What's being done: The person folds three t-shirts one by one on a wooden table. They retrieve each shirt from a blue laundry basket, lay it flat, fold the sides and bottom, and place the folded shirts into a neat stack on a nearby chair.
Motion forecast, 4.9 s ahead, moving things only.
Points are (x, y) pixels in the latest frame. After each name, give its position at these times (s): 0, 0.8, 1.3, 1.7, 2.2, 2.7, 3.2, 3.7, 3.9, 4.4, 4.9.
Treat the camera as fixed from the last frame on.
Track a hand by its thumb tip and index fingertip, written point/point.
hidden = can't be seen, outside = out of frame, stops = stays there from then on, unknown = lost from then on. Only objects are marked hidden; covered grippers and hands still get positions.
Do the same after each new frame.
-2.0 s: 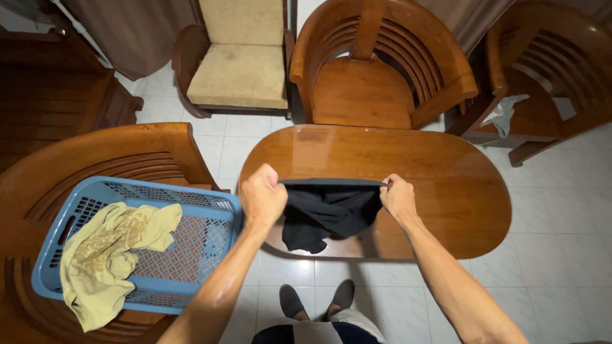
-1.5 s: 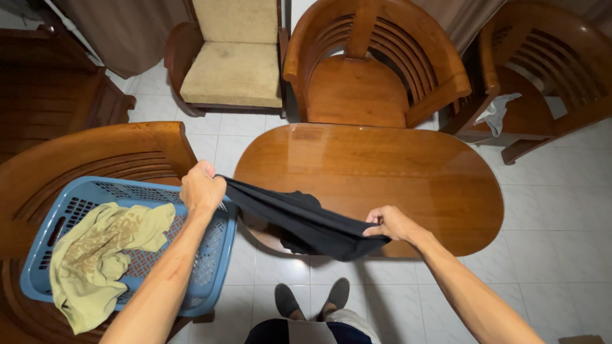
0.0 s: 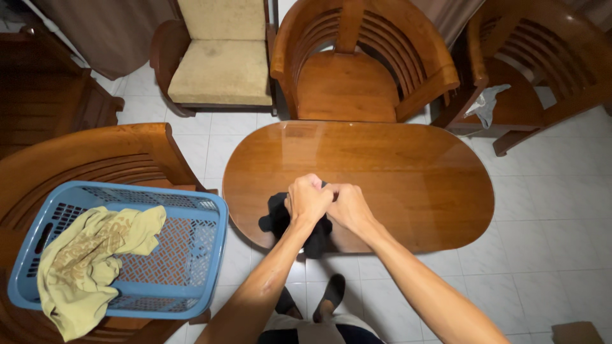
black t-shirt: (311, 235) (336, 224) (336, 201) (336, 199) (336, 195) (331, 206) (330, 217) (338, 215) (334, 212) (335, 207) (323, 189)
left hand: (326, 188)/(318, 194) (331, 231)/(328, 218) (260, 229)/(249, 224) (252, 199)/(247, 192) (249, 211)/(248, 194) (238, 194)/(240, 190) (247, 202)/(244, 196) (239, 195)/(238, 194) (244, 195)/(240, 195) (232, 177)/(230, 172) (245, 179)/(245, 175)
right hand: (320, 202)/(324, 198) (348, 192)/(338, 193) (433, 161)/(421, 158) (447, 144)/(435, 145) (446, 147)/(436, 152) (448, 165)/(439, 171) (445, 182)/(445, 191) (439, 184)/(436, 189) (447, 186)/(444, 189) (466, 178)/(459, 177) (444, 169)/(445, 175)

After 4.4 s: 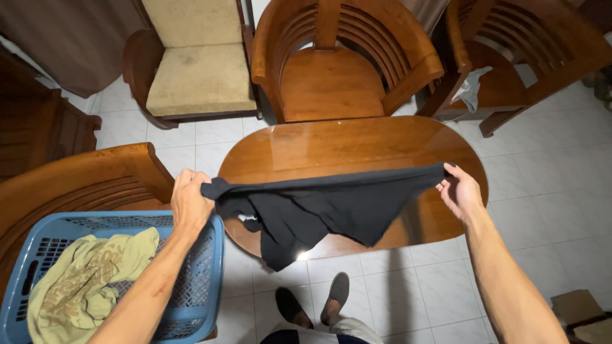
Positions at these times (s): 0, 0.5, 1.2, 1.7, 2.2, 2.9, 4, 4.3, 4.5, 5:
black t-shirt: (321, 207) (308, 190) (303, 77) (307, 101) (304, 158) (311, 167) (299, 153) (299, 138) (301, 137) (313, 139)
left hand: (211, 188)/(208, 183) (227, 188)/(227, 184) (207, 52)/(205, 47) (214, 149)/(224, 139) (244, 224)/(238, 214) (241, 153)/(228, 156) (278, 196)/(277, 189) (264, 178)/(265, 171) (257, 179)/(261, 172) (254, 178)/(262, 171)
right hand: (449, 164)/(442, 163) (427, 156)/(428, 162) (408, 55)/(407, 59) (387, 104)/(386, 108) (393, 191)/(402, 190) (372, 136)/(380, 133) (343, 196)/(340, 189) (355, 167)/(352, 162) (356, 166)/(353, 158) (396, 156)/(389, 155)

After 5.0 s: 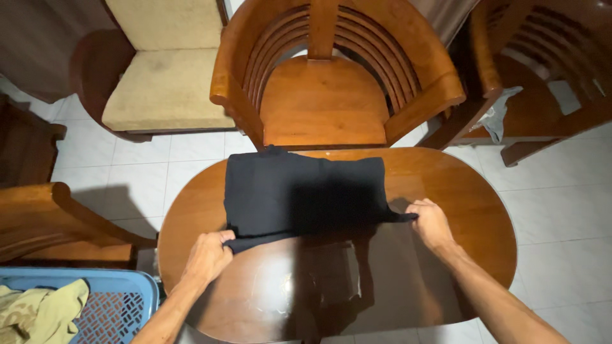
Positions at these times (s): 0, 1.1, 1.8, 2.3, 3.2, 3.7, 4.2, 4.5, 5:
black t-shirt: (306, 196) (290, 91) (307, 184) (310, 207) (315, 203) (311, 196) (310, 203) (313, 216) (315, 226)
left hand: (221, 249)/(234, 237) (197, 92)/(201, 66) (238, 248)/(244, 237) (231, 245)/(210, 248) (238, 166)/(226, 170) (219, 170)/(210, 178) (248, 263)/(222, 270) (238, 299)/(232, 305) (214, 331)/(199, 332)
right hand: (417, 222)/(407, 219) (421, 85)/(413, 78) (407, 208)/(402, 208) (406, 234)/(420, 232) (387, 157)/(400, 155) (388, 149)/(400, 152) (397, 233)/(417, 230) (420, 256)/(421, 258) (434, 293)/(450, 290)

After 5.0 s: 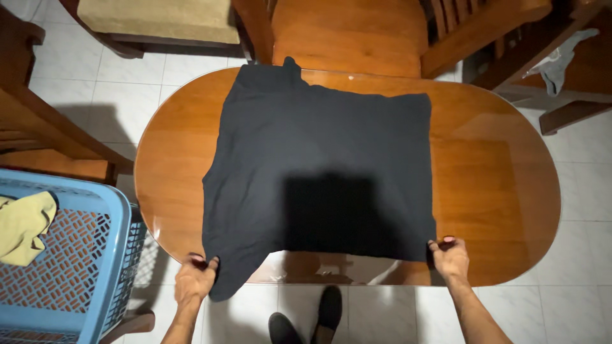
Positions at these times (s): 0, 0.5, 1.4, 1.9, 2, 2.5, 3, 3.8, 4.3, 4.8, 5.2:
black t-shirt: (318, 172) (304, 170) (322, 159) (308, 161) (312, 153) (319, 143) (307, 121) (307, 142) (305, 164) (310, 143) (314, 144)
left hand: (216, 262)/(202, 262) (244, 190)/(230, 189) (239, 119)/(228, 123) (228, 194)/(214, 204) (236, 213)/(223, 222) (243, 234)/(243, 226) (225, 226)/(216, 223) (232, 234)/(224, 232) (229, 277)/(223, 282) (213, 167)/(208, 163) (203, 165)/(208, 176)
right hand: (430, 243)/(445, 242) (403, 177)/(409, 172) (411, 112)/(418, 114) (376, 152)/(377, 152) (355, 170)/(355, 175) (283, 210)/(283, 213) (269, 235)/(282, 235) (403, 204)/(417, 213) (412, 223)/(419, 228) (435, 191)/(432, 192) (402, 175)/(412, 163)

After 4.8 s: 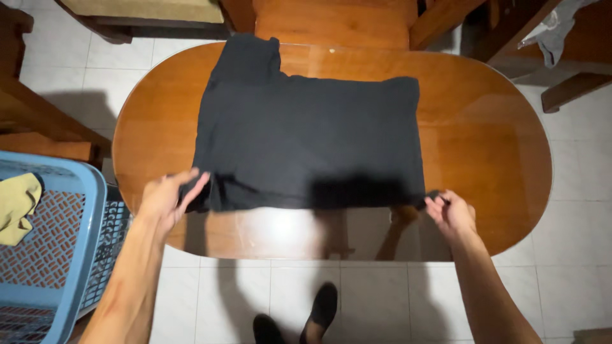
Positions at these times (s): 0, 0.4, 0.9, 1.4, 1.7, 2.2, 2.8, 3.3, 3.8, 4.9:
black t-shirt: (306, 141) (311, 141) (330, 150) (329, 143) (320, 139) (325, 142) (322, 148) (320, 179) stops
left hand: (194, 171)/(190, 164) (188, 164)/(195, 175) (221, 186)/(217, 187) (238, 125)/(236, 122) (233, 124)/(231, 134) (228, 195)/(225, 186) (232, 214)/(230, 199) (230, 250)/(225, 236) (230, 140)/(211, 130) (253, 92)/(249, 82)
right hand: (445, 195)/(442, 195) (409, 176)/(421, 163) (276, 161)/(294, 156) (279, 145)/(291, 150) (280, 142)/(281, 140) (288, 200)/(281, 195) (428, 215)/(419, 201) (427, 235)/(417, 222) (412, 131)/(412, 106) (410, 127)/(406, 123)

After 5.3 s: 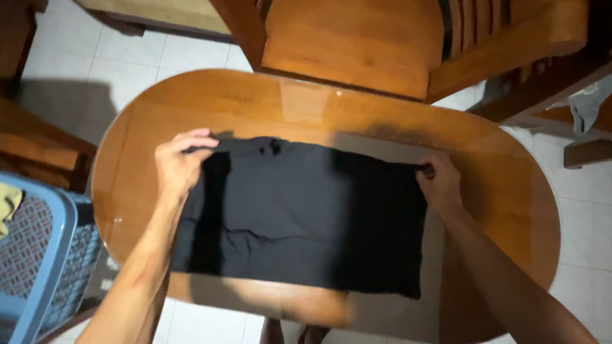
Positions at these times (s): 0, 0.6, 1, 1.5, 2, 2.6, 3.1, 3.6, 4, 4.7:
black t-shirt: (304, 215) (303, 217) (298, 217) (289, 229) (277, 234) (291, 227) (266, 231) (230, 230) (245, 193) (230, 194)
left hand: (210, 151)/(211, 140) (201, 243)/(200, 225) (199, 241)/(193, 232) (187, 231)/(187, 219) (227, 206)/(213, 182) (256, 215)/(235, 188) (312, 228)/(298, 200) (258, 204)/(278, 194) (211, 202)/(194, 186) (211, 173)/(216, 174)
right hand: (420, 173)/(422, 164) (382, 226)/(384, 207) (206, 246)/(211, 222) (236, 234)/(233, 227) (365, 209)/(389, 207) (412, 234)/(418, 243) (393, 222)/(404, 229) (271, 232)/(288, 208) (260, 199)/(271, 180) (261, 195)/(269, 184)

